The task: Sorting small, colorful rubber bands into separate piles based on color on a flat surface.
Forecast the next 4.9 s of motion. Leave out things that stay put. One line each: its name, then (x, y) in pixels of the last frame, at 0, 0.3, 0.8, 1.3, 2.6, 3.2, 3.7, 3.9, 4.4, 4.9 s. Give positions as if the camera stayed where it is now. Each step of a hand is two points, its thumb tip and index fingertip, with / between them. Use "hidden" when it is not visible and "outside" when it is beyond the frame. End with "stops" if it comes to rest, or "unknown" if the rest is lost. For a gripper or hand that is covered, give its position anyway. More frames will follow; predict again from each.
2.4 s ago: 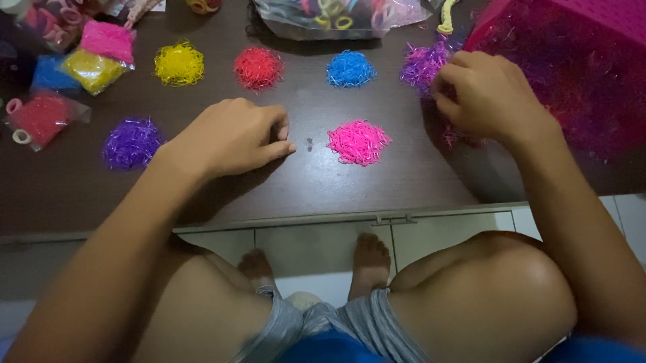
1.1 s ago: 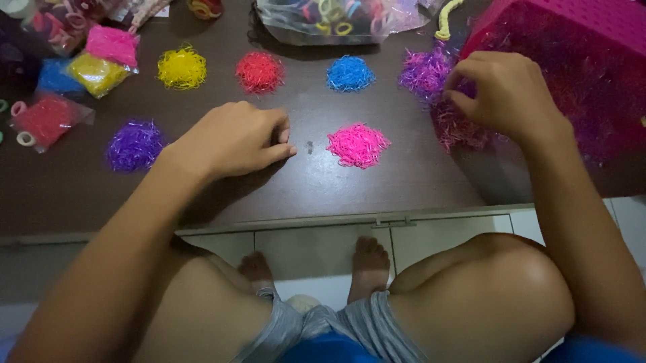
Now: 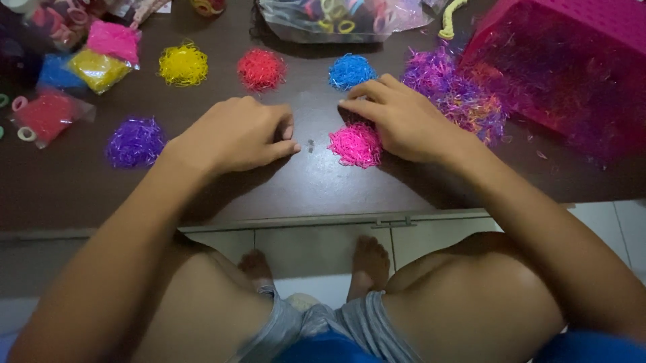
left hand: (290, 144)/(277, 138) (289, 143)/(277, 138) (290, 143)/(277, 141) (287, 146)/(277, 141) (292, 152)/(278, 155) (294, 151)/(278, 152) (314, 147)/(306, 140) (313, 147)/(304, 138) (313, 145)/(305, 136) (322, 146)/(311, 140)
right hand: (372, 113)/(342, 106) (385, 115)/(365, 112) (334, 162)/(328, 135) (335, 157)/(325, 147) (434, 99)/(437, 93) (432, 99)/(439, 92) (431, 100)/(427, 96) (434, 98)/(430, 95) (427, 116)/(425, 102) (403, 111)/(418, 104)

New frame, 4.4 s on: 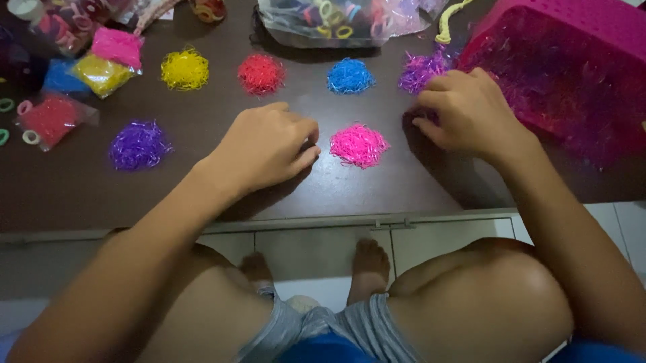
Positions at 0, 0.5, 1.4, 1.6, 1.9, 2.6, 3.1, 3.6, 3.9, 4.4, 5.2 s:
left hand: (311, 150)/(304, 141) (321, 151)/(309, 145) (197, 101)/(201, 89) (110, 105)/(110, 99) (115, 128)/(113, 119) (282, 176)/(268, 167) (296, 174)/(282, 165) (301, 168)/(285, 159) (301, 167)/(286, 159) (343, 140)/(341, 118) (230, 61)/(214, 58)
right hand: (424, 121)/(422, 108) (400, 116)/(416, 110) (378, 127)/(371, 109) (404, 115)/(394, 97) (420, 114)/(414, 89) (431, 114)/(428, 101) (433, 106)/(438, 97) (446, 97)/(449, 92) (443, 95)/(444, 86) (400, 119)/(387, 102) (411, 99)/(402, 96)

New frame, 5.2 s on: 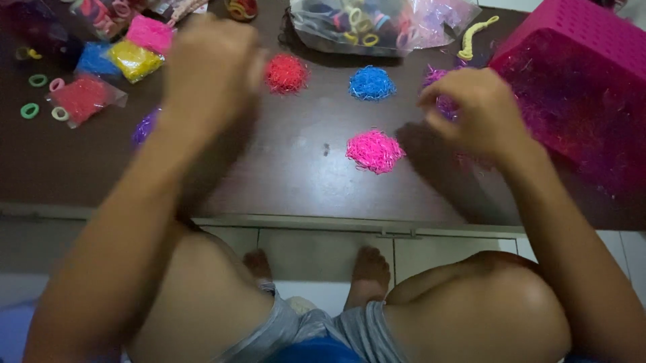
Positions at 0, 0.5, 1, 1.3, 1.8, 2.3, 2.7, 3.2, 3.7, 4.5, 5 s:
small red rubber band: hidden hidden hidden hidden hidden hidden hidden hidden (438, 126) (444, 128) (423, 129)
left hand: (259, 55)/(244, 51) (242, 62)/(232, 57) (304, 147)/(296, 143) (306, 150)/(299, 143) (304, 153)/(298, 141) (306, 152)/(297, 141) (305, 153)/(297, 141) stops
right hand: (431, 107)/(424, 103) (477, 93)/(480, 83) (462, 109)/(455, 99) (456, 102)/(453, 93) (507, 122)/(494, 108) (477, 122)/(475, 110) (492, 110)/(477, 99) (468, 149)/(464, 149) (445, 130)/(444, 122) (465, 131)/(452, 123) (428, 140)/(440, 129)

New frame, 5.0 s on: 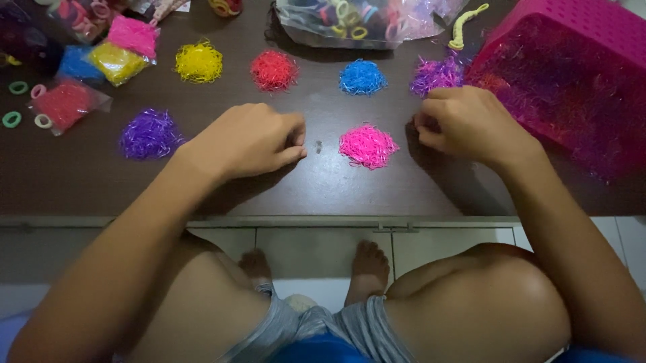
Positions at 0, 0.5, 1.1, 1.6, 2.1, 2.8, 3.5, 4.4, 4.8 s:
small red rubber band: (416, 123) (370, 148) (300, 61) hidden hidden hidden hidden hidden hidden
left hand: (296, 150)/(289, 144) (368, 159)/(368, 140) (297, 59)/(292, 58) (276, 49)/(276, 47) (305, 78)/(295, 56) stops
right hand: (421, 134)/(433, 122) (372, 154)/(388, 150) (398, 133)/(393, 120) (416, 117)/(413, 103) (463, 94)/(456, 86) (474, 116)/(460, 102) (462, 119)/(457, 104) (462, 109)/(457, 99) (460, 109)/(457, 100)

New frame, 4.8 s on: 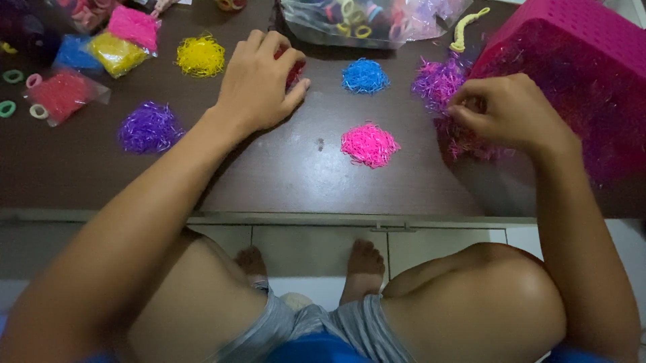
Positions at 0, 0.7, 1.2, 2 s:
small pale rubber band: (449, 108) (424, 120) stops
right hand: (458, 113)/(455, 104) (442, 116)/(436, 110) (436, 121)/(419, 111) (450, 108)/(458, 99)

